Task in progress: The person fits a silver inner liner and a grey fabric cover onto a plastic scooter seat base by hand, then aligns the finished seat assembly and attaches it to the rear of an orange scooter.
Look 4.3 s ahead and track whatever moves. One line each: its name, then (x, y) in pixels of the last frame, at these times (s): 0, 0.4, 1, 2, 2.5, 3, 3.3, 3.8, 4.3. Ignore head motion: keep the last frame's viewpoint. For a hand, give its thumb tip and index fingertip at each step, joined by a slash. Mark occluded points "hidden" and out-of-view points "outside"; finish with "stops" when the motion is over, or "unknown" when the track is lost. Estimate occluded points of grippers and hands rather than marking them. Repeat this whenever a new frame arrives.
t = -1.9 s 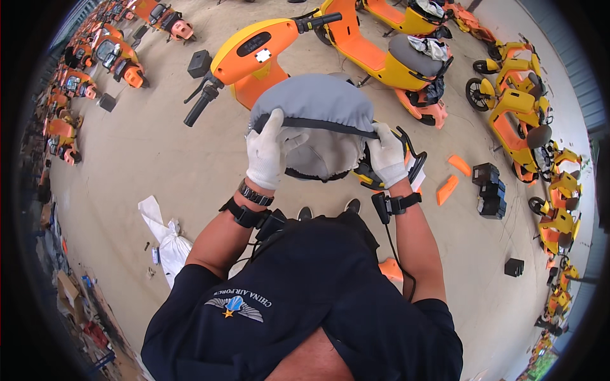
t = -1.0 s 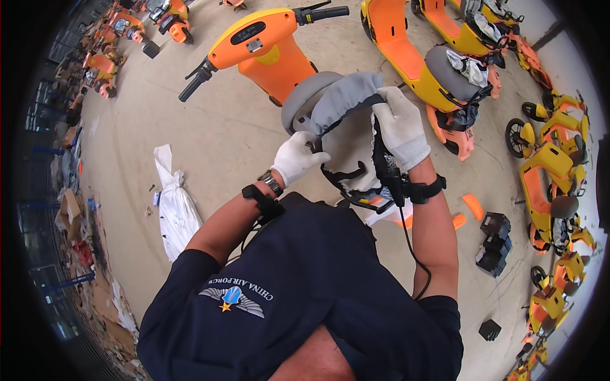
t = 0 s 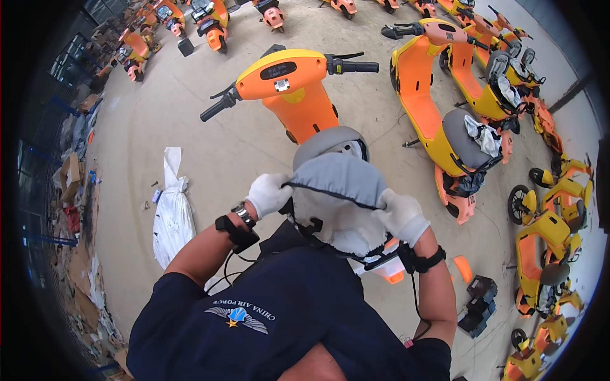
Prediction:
silver and grey fabric seat cover: (337, 200) (304, 54) (319, 148) (323, 150) (327, 145) (320, 144) (329, 145) (329, 147) (324, 149)
grey hinged scooter seat: (331, 150) (331, 150) hidden (336, 159) (342, 159) (339, 163) (346, 159) (342, 157) (341, 158)
left hand: (289, 186)/(289, 184) (244, 71)/(246, 64) (297, 195)/(292, 194) (287, 172)/(284, 166) (319, 140)/(317, 134) (314, 134)/(313, 130) (319, 138)/(319, 133) (322, 141)/(322, 138) (319, 136)/(319, 134)
right hand: (379, 212)/(387, 205) (379, 64)/(382, 58) (369, 155)/(367, 152) (362, 154)/(361, 151) (367, 238)/(367, 238) (358, 241)/(357, 241) (375, 150)/(378, 143) (357, 141)/(362, 145) (363, 144)/(362, 144)

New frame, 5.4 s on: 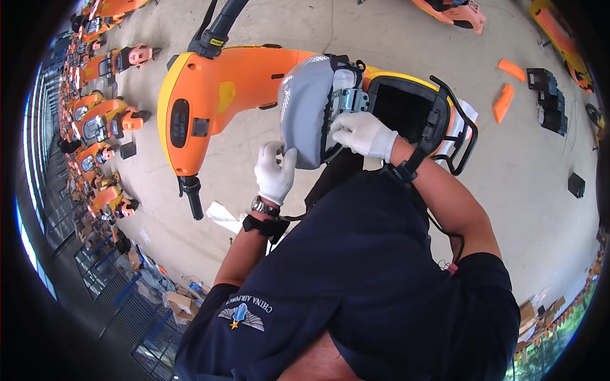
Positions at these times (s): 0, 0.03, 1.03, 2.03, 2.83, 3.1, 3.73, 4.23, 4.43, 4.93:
silver and grey fabric seat cover: (307, 110) (306, 110) (309, 109) (280, 106) (295, 102) (295, 100) (294, 108) (298, 114) (310, 113) (345, 115)
grey hinged scooter seat: (335, 103) (336, 104) (336, 107) (314, 109) (322, 98) (323, 94) (323, 106) (327, 113) (333, 114) hidden
left hand: (295, 150)/(286, 142) (295, 151)/(286, 144) (288, 146)/(286, 139) (268, 143)/(267, 140) (277, 126)/(276, 124) (279, 123)/(281, 124) (278, 139)/(278, 138) (279, 151)/(274, 144) (293, 154)/(285, 139) (338, 160)/(327, 146)
right hand: (339, 138)/(339, 134) (336, 143)/(336, 140) (336, 157)/(334, 157) (314, 168)/(312, 165) (347, 168)/(347, 165) (343, 156)/(344, 155) (350, 72)/(349, 52) (380, 69)/(374, 68) (365, 76)/(362, 76) (385, 75)/(380, 61)

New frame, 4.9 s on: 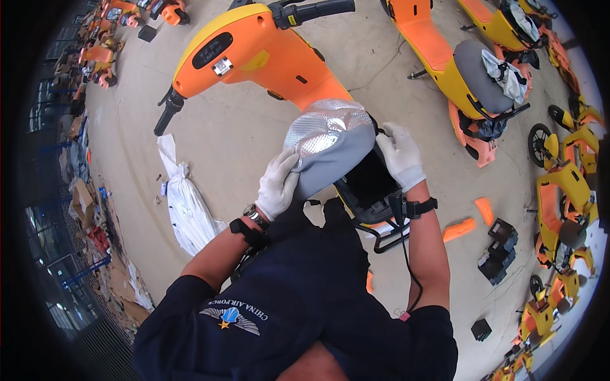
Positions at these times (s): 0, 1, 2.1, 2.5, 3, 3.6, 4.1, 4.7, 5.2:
silver and grey fabric seat cover: (329, 145) (317, 140) (349, 169) (363, 183) (368, 188) (349, 172) (356, 177) (349, 174) (357, 179)
left hand: (297, 172)/(298, 157) (303, 148)/(296, 151) (322, 220)/(319, 190) (311, 158)/(315, 161) (332, 166)/(331, 167) (316, 156)/(314, 158) (316, 157)/(313, 156) (316, 157)/(312, 159) (332, 129)/(341, 135)
right hand: (381, 139)/(386, 127) (329, 131)/(331, 128) (402, 139)/(399, 147) (381, 131)/(383, 133) (375, 129)/(376, 133) (353, 144)/(345, 152) (369, 140)/(372, 145) (356, 146)/(352, 152) (348, 128)/(348, 128)

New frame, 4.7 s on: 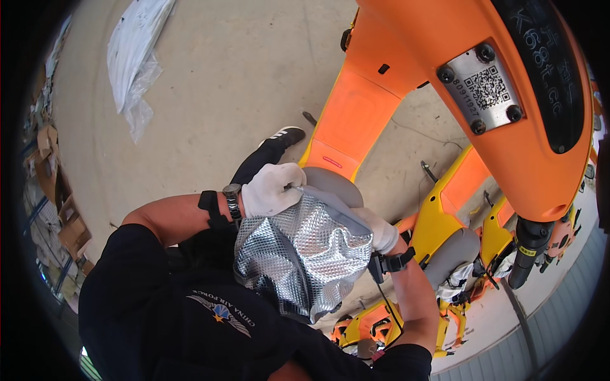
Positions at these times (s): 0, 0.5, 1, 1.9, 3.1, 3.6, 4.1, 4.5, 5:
silver and grey fabric seat cover: (305, 252) (304, 249) (302, 248) (299, 246) (302, 234) (302, 238) stops
left hand: (298, 191)/(293, 189) (344, 173)/(342, 184) (313, 197)/(309, 198) (307, 180)/(299, 179) (309, 167)/(301, 170) (310, 166)/(299, 170) (303, 162)/(291, 170) (278, 178)/(281, 183) (284, 176)/(278, 186)
right hand: (340, 232)/(329, 220) (356, 200)/(355, 196) (349, 206)/(351, 211) (350, 201)/(351, 204) (342, 190)/(341, 191) (357, 204)/(352, 207) (360, 214)/(357, 215) (356, 227)/(352, 230) (362, 219)/(357, 221)

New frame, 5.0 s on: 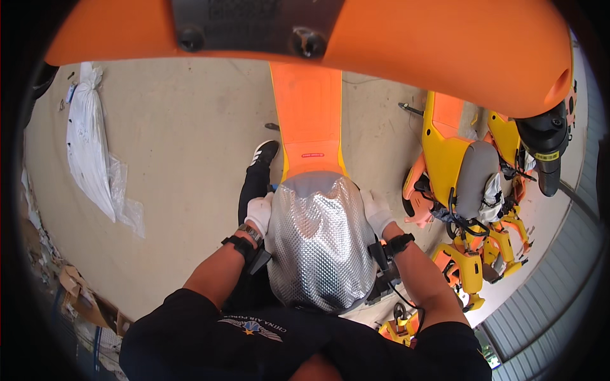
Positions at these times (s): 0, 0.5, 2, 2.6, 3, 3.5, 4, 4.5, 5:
left hand: (275, 195)/(276, 206) (272, 192)/(271, 204) (321, 212)/(314, 180) (300, 190)/(299, 162) (244, 151)/(245, 137) (190, 187)/(194, 169) (188, 224)/(199, 207) (143, 108)/(141, 102) (223, 168)/(225, 147)
right hand: (366, 192)/(365, 196) (361, 187)/(360, 193) (356, 201)/(351, 192) (333, 294)/(329, 287) (271, 305)/(270, 297) (169, 278)/(168, 273) (169, 276)/(170, 270) (165, 274)/(166, 269) (251, 301)/(263, 295)

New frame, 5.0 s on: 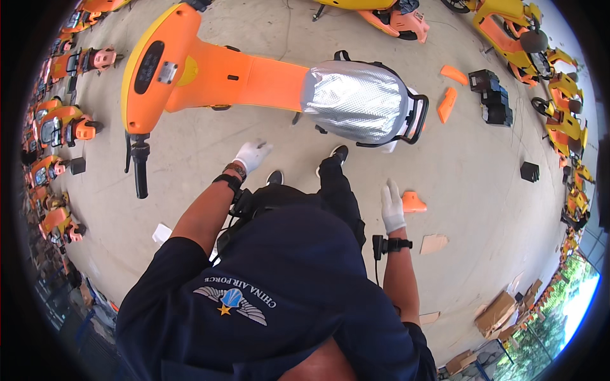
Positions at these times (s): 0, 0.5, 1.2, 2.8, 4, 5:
silver and grey fabric seat cover: (356, 101) (352, 100) (350, 94) (344, 79) (337, 81) (348, 112)
left hand: (273, 149)/(266, 145) (311, 100)/(297, 98) (316, 83)/(302, 80) (327, 76)/(322, 72) (343, 65)/(336, 71) (296, 117)/(301, 126)
right hand: (385, 190)/(391, 179) (406, 108)/(401, 112) (392, 90)/(397, 87) (361, 68)/(360, 70) (335, 71)/(343, 76) (344, 70)/(346, 68)

